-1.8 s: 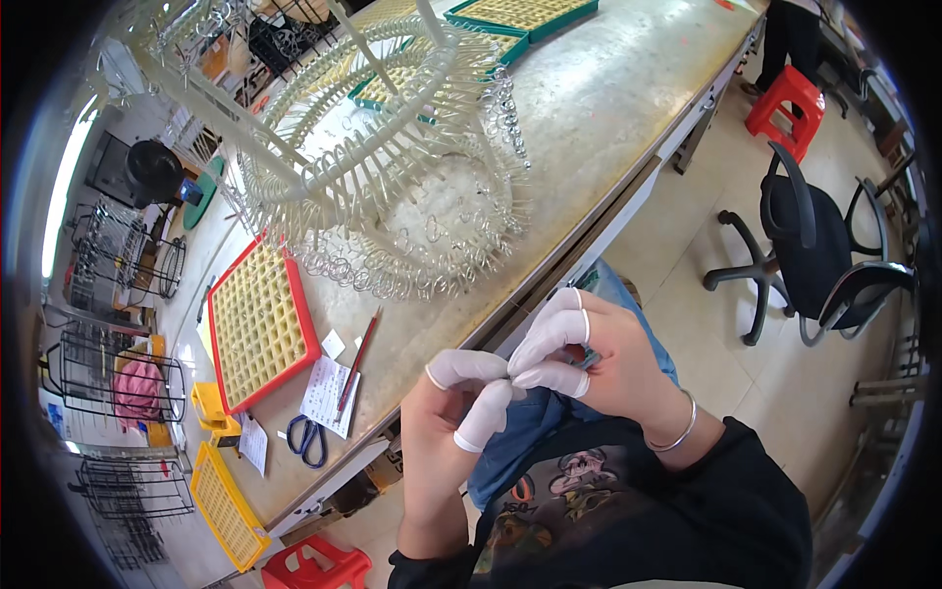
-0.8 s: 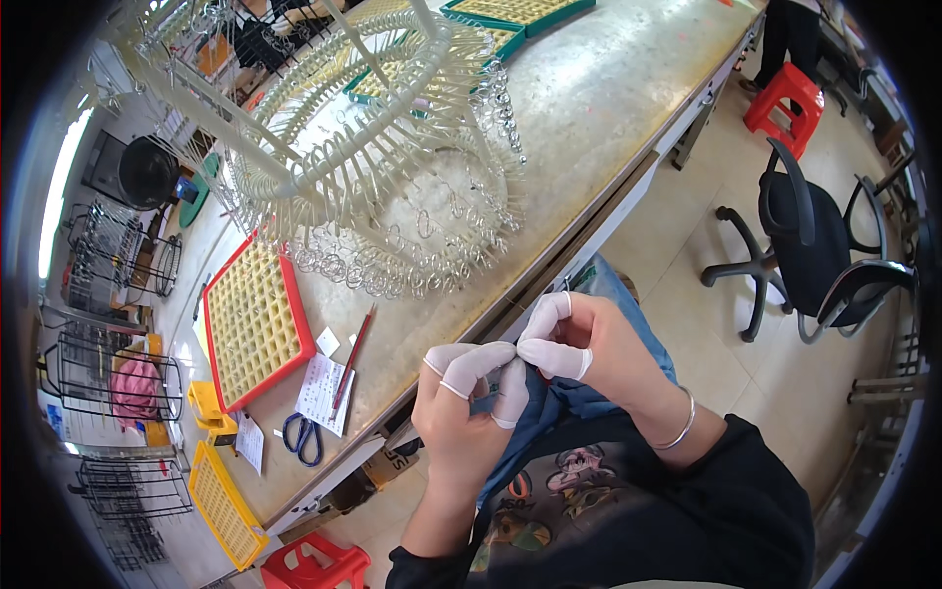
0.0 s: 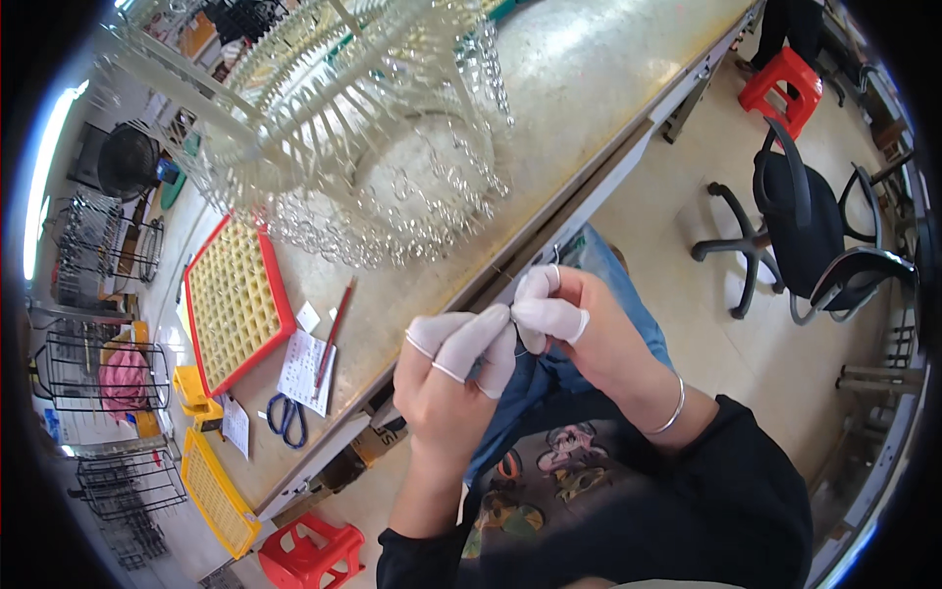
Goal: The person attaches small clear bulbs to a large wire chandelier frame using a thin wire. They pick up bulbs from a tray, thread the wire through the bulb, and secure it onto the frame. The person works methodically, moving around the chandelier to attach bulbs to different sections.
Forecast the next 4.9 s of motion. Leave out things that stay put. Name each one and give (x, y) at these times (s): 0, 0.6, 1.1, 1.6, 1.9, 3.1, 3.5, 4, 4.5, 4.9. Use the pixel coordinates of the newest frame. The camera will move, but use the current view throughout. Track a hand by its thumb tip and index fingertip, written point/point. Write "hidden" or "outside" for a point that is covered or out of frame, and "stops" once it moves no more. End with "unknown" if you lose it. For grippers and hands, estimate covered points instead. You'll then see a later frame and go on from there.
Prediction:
thin silver chain with small pendant: (511, 311) (534, 316) (551, 314) (553, 313) (540, 313) (533, 311) (541, 303) (541, 304) (516, 305) (508, 313)
left hand: (493, 327)/(496, 311) (514, 325)/(512, 313) (536, 321)/(534, 306) (537, 324)/(534, 307) (525, 323)/(526, 309) (519, 322)/(515, 313) (526, 315)/(524, 304) (528, 315)/(524, 306) (494, 318)/(486, 300) (492, 320)/(488, 299)
right hand: (519, 310)/(530, 319) (583, 234)/(537, 271) (565, 276)/(533, 279) (559, 292)/(532, 281) (544, 324)/(523, 282) (558, 291)/(529, 264) (557, 306)/(530, 273) (556, 314)/(530, 277) (546, 328)/(517, 277) (558, 372)/(530, 313)

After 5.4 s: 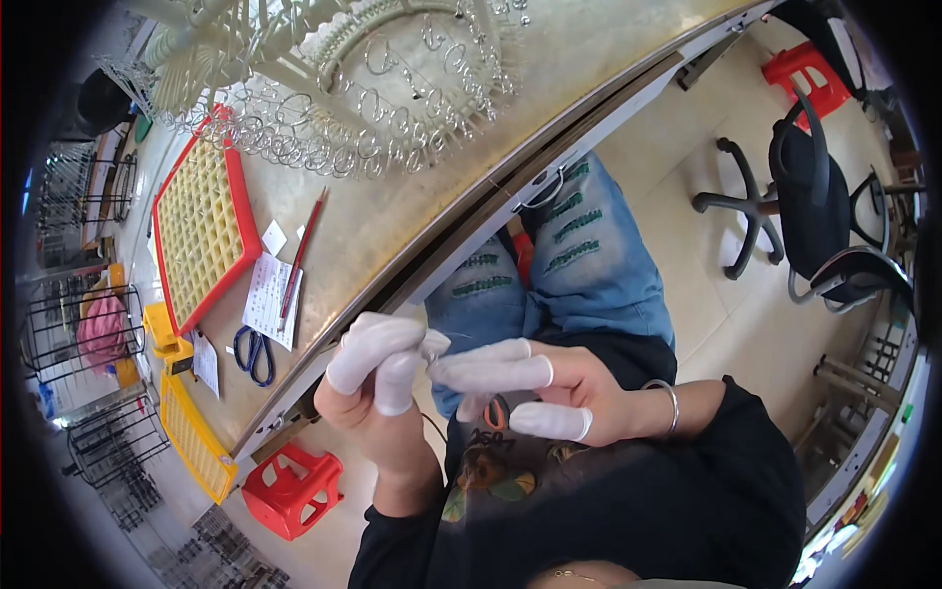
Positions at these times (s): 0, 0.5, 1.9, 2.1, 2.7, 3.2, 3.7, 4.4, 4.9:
large cream wire frame with hooks: (346, 52) (346, 52) (346, 52) (346, 52) (346, 52) (346, 52) (346, 52) (346, 52) outside
thin silver chain with small pendant: (431, 358) (480, 483) outside hidden hidden hidden hidden (209, 28) (178, 118)
left hand: (413, 342)/(406, 328) (443, 536)/(476, 521) (252, 246)/(228, 185) (212, 208)/(186, 128) (254, 38)/outside (223, 125)/(232, 91) (225, 140)/(231, 129) (213, 135)/(210, 132) (172, 149)/(170, 143)
right hand: (517, 415)/(456, 382) (457, 390)/(430, 349) unknown

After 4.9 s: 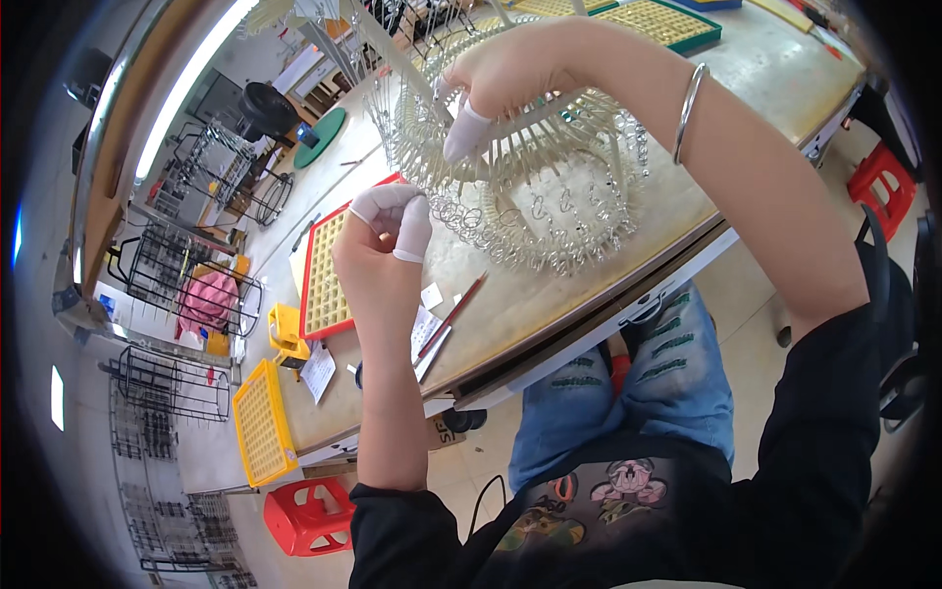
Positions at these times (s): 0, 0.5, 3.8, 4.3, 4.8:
large cream wire frame with hooks: (500, 125) (506, 130) (552, 196) (513, 97) (513, 97)
left hand: (418, 204)/(413, 199) (435, 200)/(429, 195) (346, 278)/(343, 280) (331, 282)/(329, 280) (321, 290)/(309, 272)
right hand: (459, 159)/(457, 120) (455, 158)/(460, 163) (491, 131)/(500, 105) (749, 217)/(729, 181) (561, 359)/(542, 297)

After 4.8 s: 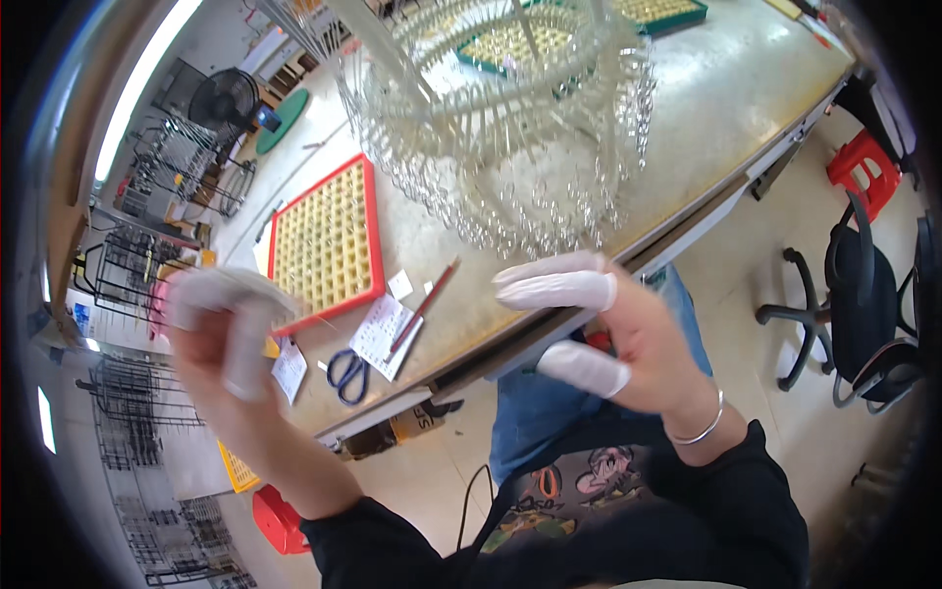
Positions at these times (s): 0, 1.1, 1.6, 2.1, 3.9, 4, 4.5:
thin silver chain with small pendant: (291, 306) (584, 358) (596, 314) (596, 290) (572, 354) (573, 352) (571, 330)
left hand: (278, 298)/(262, 279) (439, 389)/(445, 371) (356, 359)/(355, 348) (292, 345)/(288, 332) (544, 364)/(544, 350) (541, 364)/(539, 351) (532, 329)/(546, 331)
right hand: (551, 363)/(529, 296) (795, 297)/(779, 305) (802, 268)/(799, 268) (845, 233)/(832, 220) (608, 351)/(601, 340) (607, 341)/(603, 338) (607, 320)/(597, 325)

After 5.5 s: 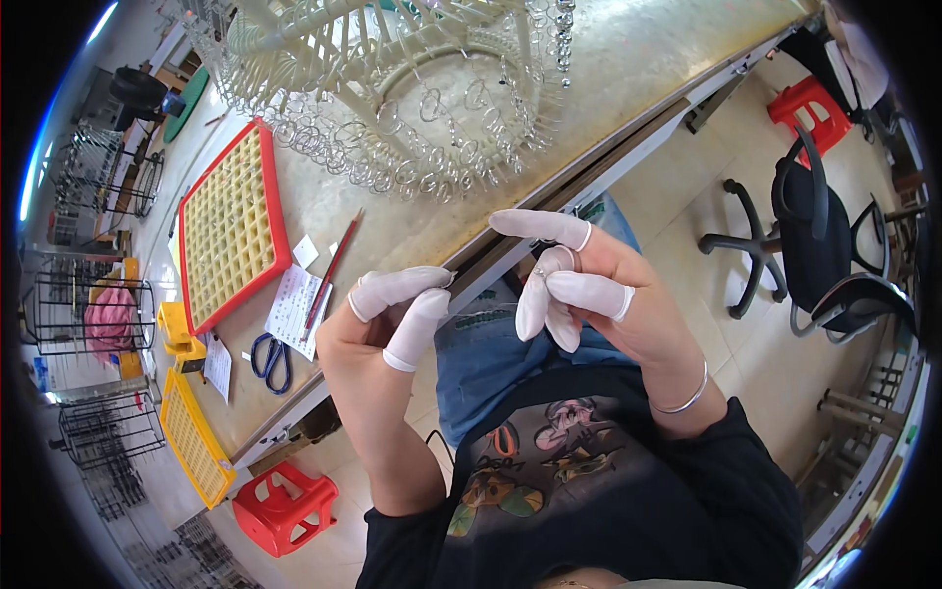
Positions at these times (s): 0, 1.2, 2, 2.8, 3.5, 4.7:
thin silver chain with small pendant: (539, 272) (526, 302) (482, 306) (465, 310) (463, 313) (466, 303)
left hand: (440, 300)/(433, 274) (507, 305)/(513, 290) (419, 294)/(419, 269) (424, 291)/(408, 275) (417, 303)/(409, 282) (418, 313)/(414, 284)
right hand: (559, 280)/(506, 223) (535, 303)/(531, 299) (510, 294)/(513, 280) (493, 299)/(496, 286) (490, 303)/(493, 290) (498, 295)/(502, 278)

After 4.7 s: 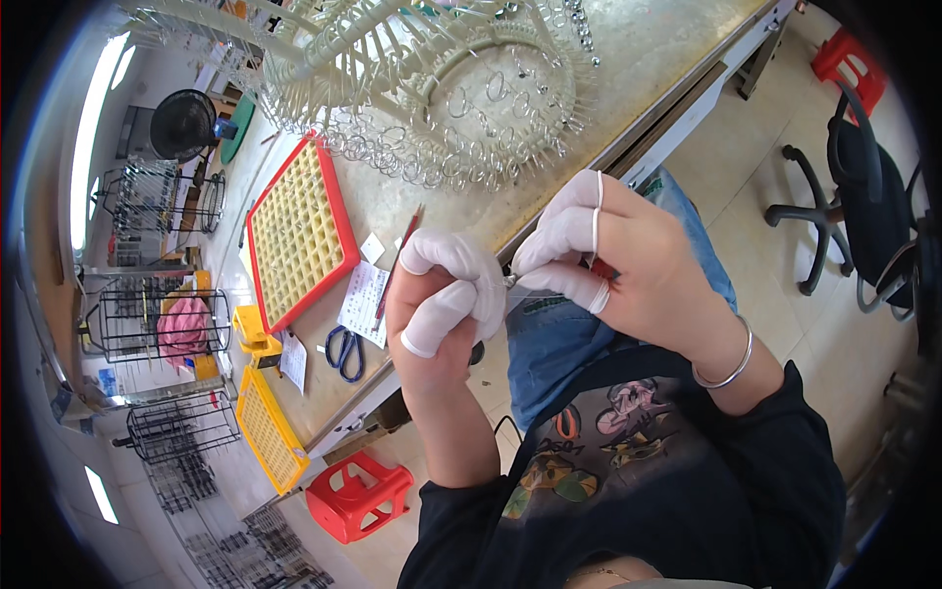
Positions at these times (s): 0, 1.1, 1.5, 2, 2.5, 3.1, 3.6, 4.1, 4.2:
large cream wire frame with hooks: (419, 62) (419, 62) (419, 62) (419, 62) outside outside outside outside outside
thin silver chain with small pendant: (511, 281) (582, 277) (564, 298) (609, 273) (600, 225) (606, 201) (615, 198) (611, 215) (605, 226)
left hand: (467, 293)/(463, 267) (241, 496)/(179, 450) (541, 313)/(491, 252) (568, 296)/(525, 243) (562, 297)/(522, 250) (560, 296)/(525, 255) (559, 302)/(526, 261) (564, 305)/(533, 265) (558, 319)/(527, 278)
right hand: (542, 273)/(542, 256) (617, 281)/(616, 277) (632, 290)/(628, 286) (641, 262)/(629, 256) (622, 222)/(615, 221) (628, 207)/(618, 203) (636, 209)/(625, 204) (630, 218)/(619, 212) (629, 227)/(621, 222)

